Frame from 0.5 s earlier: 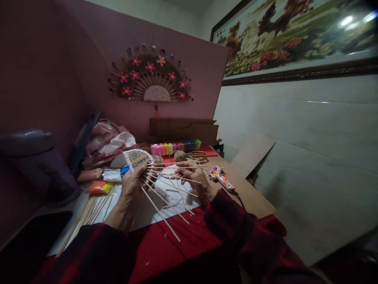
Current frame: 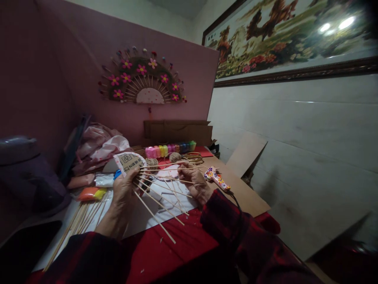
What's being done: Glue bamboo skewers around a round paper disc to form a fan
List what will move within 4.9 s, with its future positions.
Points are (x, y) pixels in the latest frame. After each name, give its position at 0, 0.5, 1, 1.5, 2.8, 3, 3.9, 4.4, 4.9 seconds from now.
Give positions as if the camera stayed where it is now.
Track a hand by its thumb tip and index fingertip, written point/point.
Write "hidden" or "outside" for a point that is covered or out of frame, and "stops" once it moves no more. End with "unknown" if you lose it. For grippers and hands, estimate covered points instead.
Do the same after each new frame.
single bamboo skewer: (168, 165) (168, 166) (168, 166) (169, 168) (192, 161) (192, 160) (201, 157) (193, 163) (191, 167)
left hand: (141, 169)/(139, 166) (141, 170)/(140, 166) (141, 170)/(140, 166) (145, 172)/(144, 169) (142, 169)/(145, 166) (142, 169)/(145, 168) (133, 168)/(140, 164) stops
right hand: (180, 170)/(180, 164) (180, 168)/(181, 162) (180, 168)/(180, 160) (177, 171)/(177, 164) (191, 157)/(191, 163) (196, 156)/(194, 163) (203, 154)/(202, 156) (189, 170)/(185, 165) (177, 180)/(181, 185)

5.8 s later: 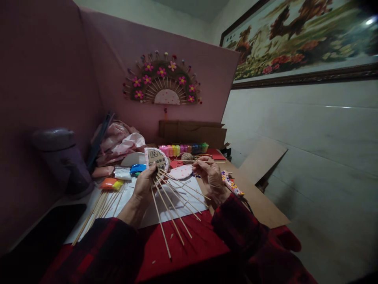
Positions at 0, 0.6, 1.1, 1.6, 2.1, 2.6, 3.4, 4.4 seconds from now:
single bamboo skewer: (200, 161) (197, 166) (192, 164) (192, 165) (189, 166) (180, 167) stops
right hand: (199, 161)/(201, 160) (192, 165)/(190, 164) (193, 164)/(191, 163) (194, 165)/(192, 164) (193, 164)/(190, 166) (185, 176)/(185, 167) (189, 167)/(186, 166) (189, 167)/(187, 167)

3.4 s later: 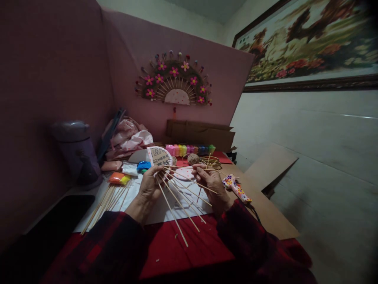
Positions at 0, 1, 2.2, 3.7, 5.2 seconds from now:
right hand: (197, 168)/(194, 166) (197, 167)/(195, 167) (199, 168)/(196, 174) (199, 168)/(198, 172) (198, 167)/(195, 174)

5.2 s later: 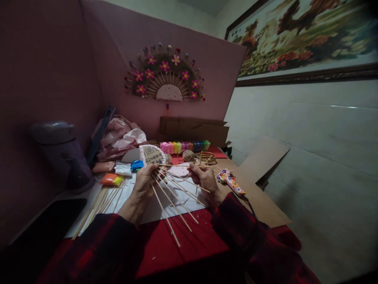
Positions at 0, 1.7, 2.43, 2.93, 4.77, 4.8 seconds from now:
paper disc fan with bamboo skewer ribs: (160, 172) (150, 165) (153, 162) (156, 163) (172, 173) (171, 173)
left hand: (157, 166)/(158, 163) (154, 162)/(153, 156) (156, 162)/(156, 155) (156, 163)/(156, 158) (169, 171)/(167, 163) (169, 171)/(167, 163)
right hand: (191, 164)/(188, 170) (204, 157)/(198, 161) (207, 155)/(201, 160) unknown

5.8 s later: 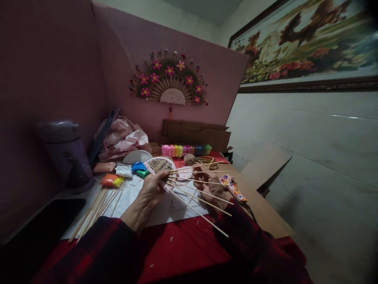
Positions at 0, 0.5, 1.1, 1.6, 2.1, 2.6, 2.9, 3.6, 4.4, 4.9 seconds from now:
paper disc fan with bamboo skewer ribs: (169, 176) (171, 175) (172, 175) (174, 179) (174, 183) (174, 185) (173, 184) (173, 188) stops
single bamboo skewer: (195, 166) (202, 170) (203, 170) (197, 166) (198, 169) (204, 168) (223, 164) hidden hidden hidden
left hand: (169, 172)/(166, 165) (173, 171)/(169, 166) (174, 172)/(169, 164) (175, 176)/(172, 168) (176, 178)/(175, 170) (177, 181)/(177, 173) (177, 180)/(176, 172) (179, 185)/(180, 180) stops
right hand: (201, 165)/(198, 165) (214, 159)/(201, 165) (212, 159)/(203, 166) (204, 162)/(198, 167) (205, 163)/(196, 169) (205, 163)/(196, 171) (223, 155)/(212, 164) (185, 185)/(185, 186) (186, 181)/(187, 181) (184, 183)/(182, 184)

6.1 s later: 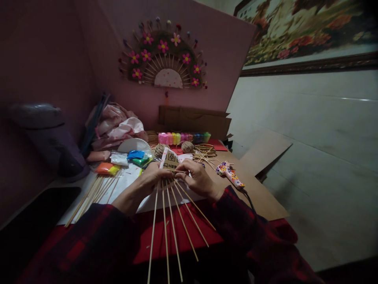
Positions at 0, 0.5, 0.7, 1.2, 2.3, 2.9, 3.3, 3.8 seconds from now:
right hand: (178, 174)/(178, 175) (185, 163)/(187, 166) (181, 169)/(180, 171) (181, 167)/(181, 170) (178, 169)/(182, 173) stops

